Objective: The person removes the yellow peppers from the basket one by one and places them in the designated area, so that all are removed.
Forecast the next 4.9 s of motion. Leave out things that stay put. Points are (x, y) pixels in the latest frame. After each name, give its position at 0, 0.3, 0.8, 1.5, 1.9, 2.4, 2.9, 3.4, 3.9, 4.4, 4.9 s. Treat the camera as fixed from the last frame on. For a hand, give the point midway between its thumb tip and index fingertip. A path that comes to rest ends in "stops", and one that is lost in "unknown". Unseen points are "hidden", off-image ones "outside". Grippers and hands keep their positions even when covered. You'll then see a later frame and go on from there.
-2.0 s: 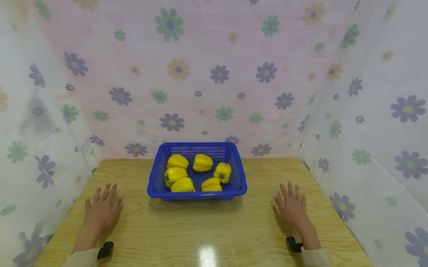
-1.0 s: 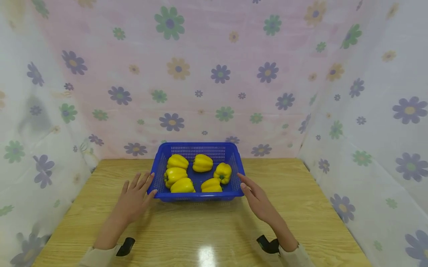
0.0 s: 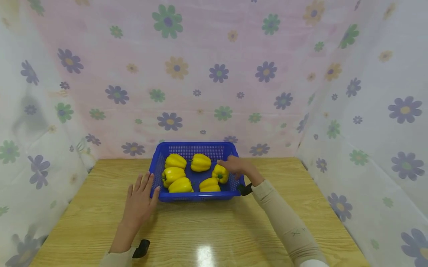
yellow bell pepper: (220, 174) (218, 172) (211, 170) (209, 171) (209, 169) (209, 170) (209, 169) stops
right hand: (226, 167) (223, 165) (220, 167) (216, 165) stops

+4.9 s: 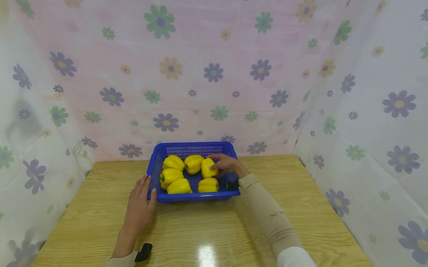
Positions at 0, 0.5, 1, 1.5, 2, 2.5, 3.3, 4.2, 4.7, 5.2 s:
yellow bell pepper: (209, 168) (210, 166) (212, 166) (212, 167) (211, 170) (221, 179) (243, 173) (254, 170) (252, 170) (248, 167)
right hand: (212, 164) (213, 161) (215, 161) (213, 161) (217, 163) (228, 171) (254, 168) (264, 164) (259, 165) (255, 160)

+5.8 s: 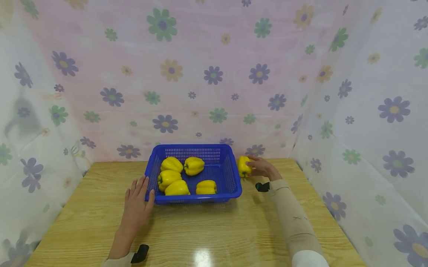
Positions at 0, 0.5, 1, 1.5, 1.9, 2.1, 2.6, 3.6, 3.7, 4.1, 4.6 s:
right hand: (251, 160) (249, 160) (249, 159) (250, 158) (252, 156) (251, 155) (237, 157) (207, 168) (205, 170) (203, 177) (203, 182)

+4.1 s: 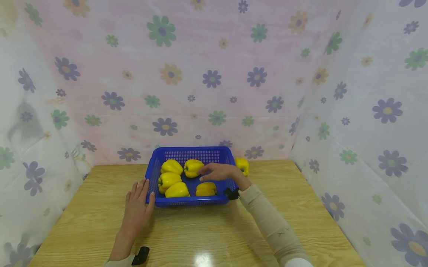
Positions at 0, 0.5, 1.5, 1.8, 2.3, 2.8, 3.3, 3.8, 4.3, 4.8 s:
yellow bell pepper: (206, 189) (206, 189) (205, 190) (206, 190) (206, 190) (208, 189) (208, 187) (210, 183) (207, 174) (209, 179)
right hand: (202, 178) (203, 183) (204, 189) (203, 189) (204, 190) (206, 188) (207, 186) (208, 179) (208, 168) (213, 171)

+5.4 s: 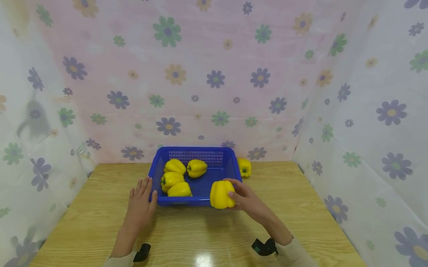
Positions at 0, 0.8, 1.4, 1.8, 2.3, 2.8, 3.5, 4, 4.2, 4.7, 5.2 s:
yellow bell pepper: (223, 194) (257, 205) (264, 184) (263, 173) (259, 166) (259, 165) stops
right hand: (230, 187) (267, 199) (272, 179) (272, 168) (266, 162) (264, 160) (261, 159) stops

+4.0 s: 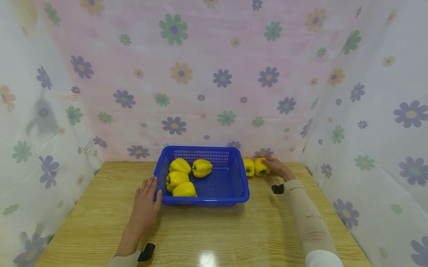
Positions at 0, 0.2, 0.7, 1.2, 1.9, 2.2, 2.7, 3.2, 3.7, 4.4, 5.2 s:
right hand: (268, 160) (267, 159) (268, 160) (267, 159) (271, 154) (267, 150) (236, 155) (216, 160) (213, 163) (209, 166) (209, 162)

